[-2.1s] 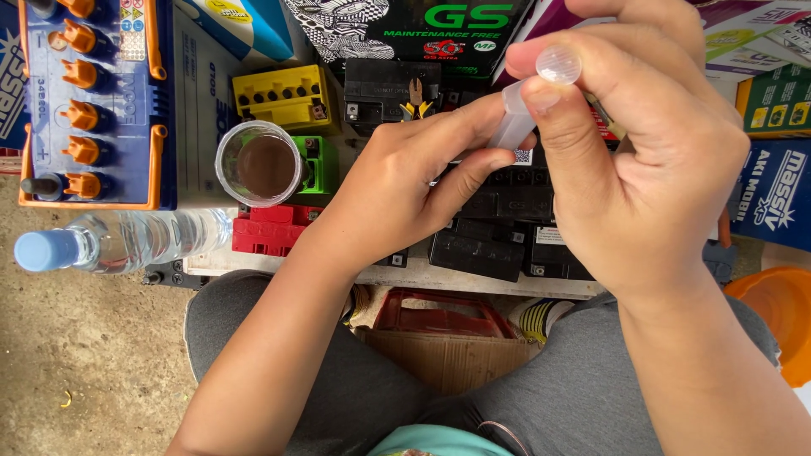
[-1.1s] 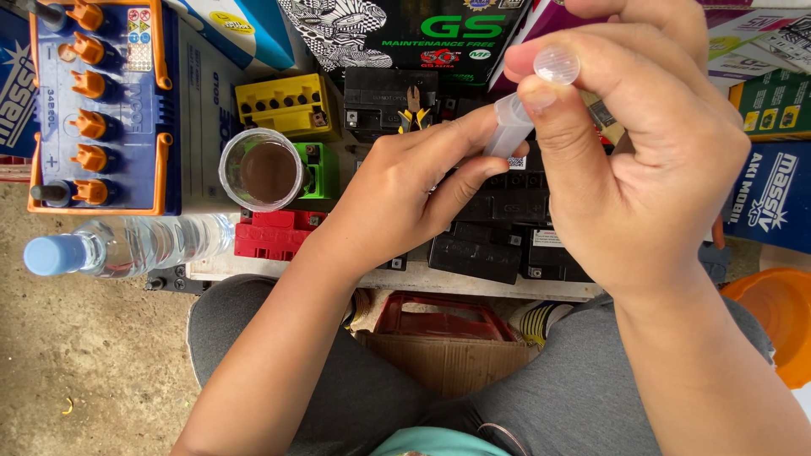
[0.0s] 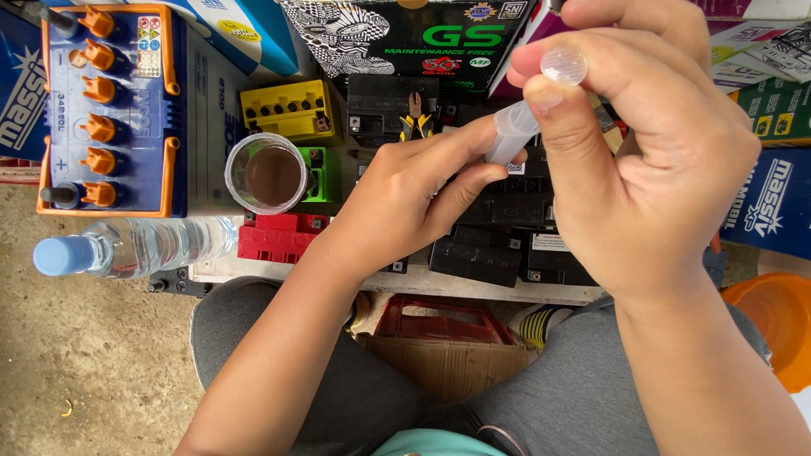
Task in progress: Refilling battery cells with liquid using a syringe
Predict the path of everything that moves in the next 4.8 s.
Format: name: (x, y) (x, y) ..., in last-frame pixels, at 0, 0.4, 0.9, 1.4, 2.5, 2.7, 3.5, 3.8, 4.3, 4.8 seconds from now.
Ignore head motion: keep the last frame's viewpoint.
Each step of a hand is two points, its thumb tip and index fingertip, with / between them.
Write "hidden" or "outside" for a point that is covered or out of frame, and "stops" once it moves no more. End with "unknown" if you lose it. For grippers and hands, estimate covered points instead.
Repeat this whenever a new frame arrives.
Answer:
left hand: (497, 178)/(508, 124) (496, 178)/(508, 122) (496, 176)/(510, 123) (497, 176)/(510, 119) (512, 169)/(528, 105) (511, 169)/(525, 107) (507, 172)/(524, 117) (506, 172)/(523, 118) (505, 173)/(520, 119) (500, 173)/(518, 121)
right hand: (556, 68)/(525, 69) (562, 65)/(532, 63) (568, 53)/(541, 51) (568, 46)/(543, 52) (605, 43)/(571, 45) (610, 46)/(578, 43) (624, 47)/(586, 40) (631, 47)/(591, 38) (641, 51)/(599, 37) (645, 54)/(600, 40)

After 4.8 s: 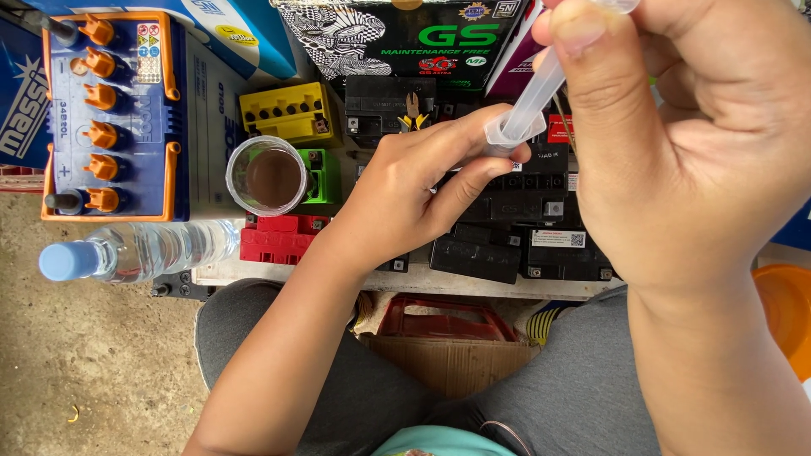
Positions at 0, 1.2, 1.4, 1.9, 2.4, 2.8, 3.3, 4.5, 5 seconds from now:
clear plastic syringe with needle: (516, 128) (516, 130) (515, 129) (515, 130) (516, 127) (518, 127) (518, 127) (775, 344) outside
left hand: (501, 169)/(517, 117) (503, 171)/(519, 117) (502, 170)/(519, 119) (501, 170)/(517, 119) (504, 169)/(519, 116) (505, 168)/(522, 115) (506, 166)/(529, 119) (776, 366)/(784, 308) outside
right hand: (641, 47)/(597, 35) (656, 51)/(606, 33) (658, 54)/(606, 33) (668, 55)/(614, 33) (672, 56)/(614, 33) (681, 58)/(620, 32) (710, 55)/(639, 32) outside outside

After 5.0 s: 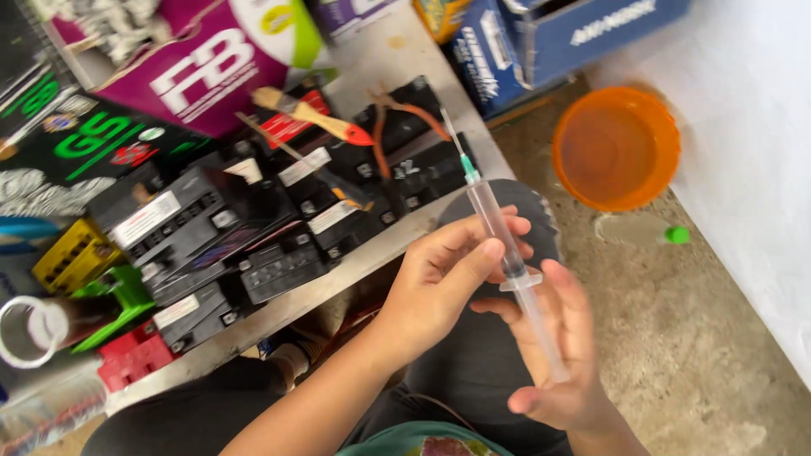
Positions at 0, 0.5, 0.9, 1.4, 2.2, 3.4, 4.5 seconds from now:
clear plastic syringe with needle: (506, 248) (651, 238) (653, 216) (635, 205) (592, 204) (589, 200) (587, 191)
left hand: (495, 244)/(521, 231) (636, 214)/(651, 231) (651, 198)/(645, 217) (634, 174)/(607, 187) (637, 148)/(601, 159) stops
right hand: (519, 398)/(546, 268) (664, 362)/(663, 234) (689, 302)/(653, 208) (587, 250)/(631, 198) (552, 230)/(588, 194) (551, 222)/(584, 190) (546, 218)/(575, 192)

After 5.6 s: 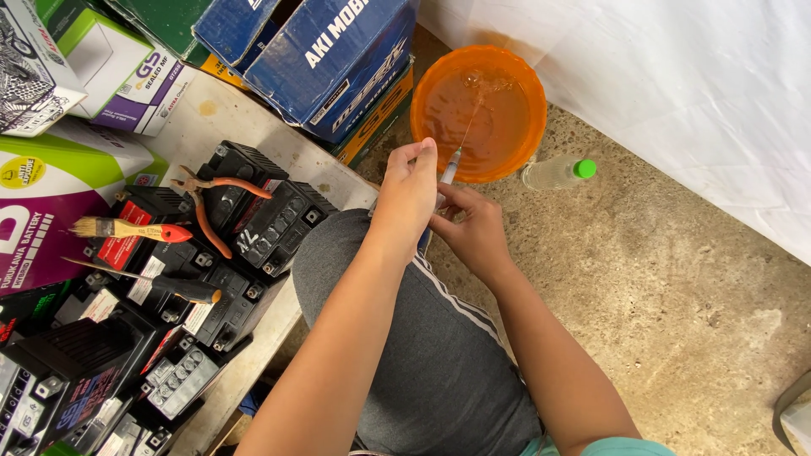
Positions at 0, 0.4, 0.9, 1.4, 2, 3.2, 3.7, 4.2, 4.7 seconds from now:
clear plastic syringe with needle: (446, 180) (448, 178) (450, 178) (450, 178) (452, 177) (84, 312) outside outside outside
left hand: (434, 140)/(428, 150) (435, 138)/(430, 150) (435, 139)/(429, 150) (436, 137)/(429, 149) (423, 128)/(421, 147) outside outside outside outside
right hand: (420, 214)/(435, 184) (423, 211)/(436, 186) (425, 209)/(435, 186) (426, 205)/(434, 185) (427, 201)/(434, 188) (74, 339)/(94, 274) outside outside outside

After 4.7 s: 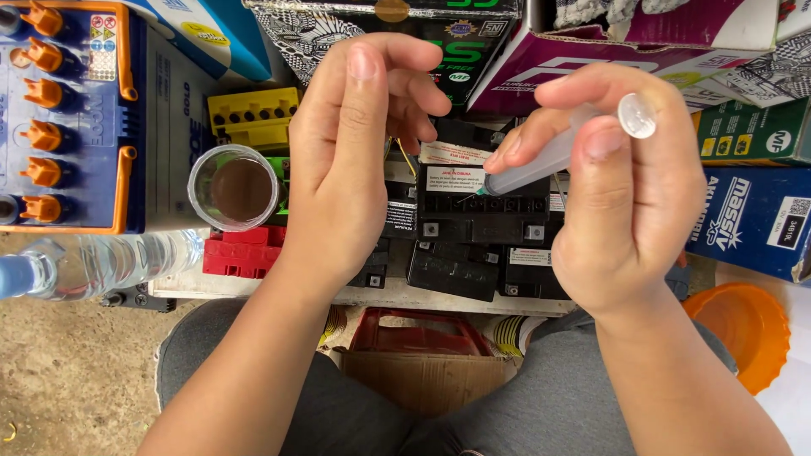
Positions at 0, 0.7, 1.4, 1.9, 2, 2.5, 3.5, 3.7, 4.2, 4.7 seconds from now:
clear plastic syringe with needle: (545, 157) (466, 168) (485, 153) stops
left hand: (363, 61)/(433, 62) (419, 169)/(451, 99) (480, 192)/(498, 151) (483, 190)/(494, 138) (482, 190)/(494, 135) (480, 190)/(494, 134) (480, 195)/(495, 135) (479, 195)/(493, 135) (479, 197)/(493, 143) (479, 198)/(491, 147)
right hand: (606, 128)/(563, 99) (471, 160)/(461, 125) (509, 141)/(480, 91) (513, 130)/(484, 90) (512, 130)/(484, 90) (508, 127)/(484, 89) (514, 123)/(487, 81) (517, 118)/(487, 78) (519, 114)/(489, 74) (522, 113)/(495, 69)

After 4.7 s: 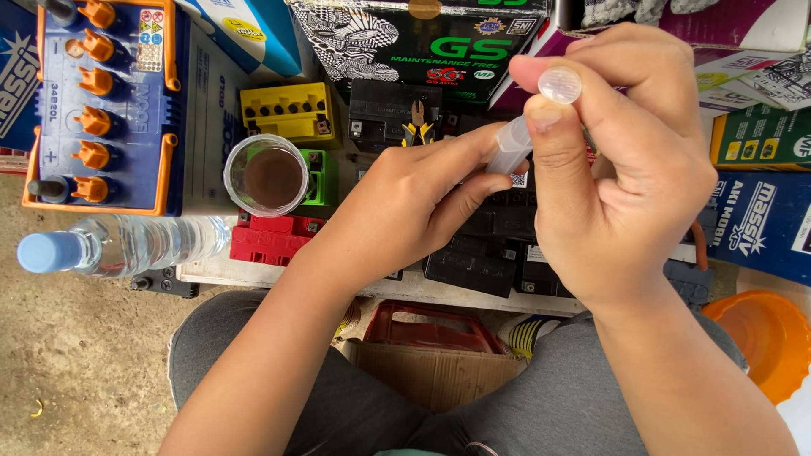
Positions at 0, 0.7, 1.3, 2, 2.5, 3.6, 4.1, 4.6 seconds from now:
clear plastic syringe with needle: (513, 139) (516, 140) (519, 138) (528, 133) (528, 133) (534, 138) (534, 140) (540, 143)
left hand: (503, 187)/(516, 137) (502, 187)/(517, 138) (502, 185)/(517, 140) (509, 183)/(525, 131) (509, 183)/(525, 133) (510, 184)/(527, 143) stops
right hand: (552, 99)/(525, 60) (564, 88)/(533, 47) (575, 74)/(543, 36) (596, 63)/(573, 28) (593, 61)/(569, 23) (617, 43)/(582, 1) (586, 41)/outside (542, 67)/(554, 10)

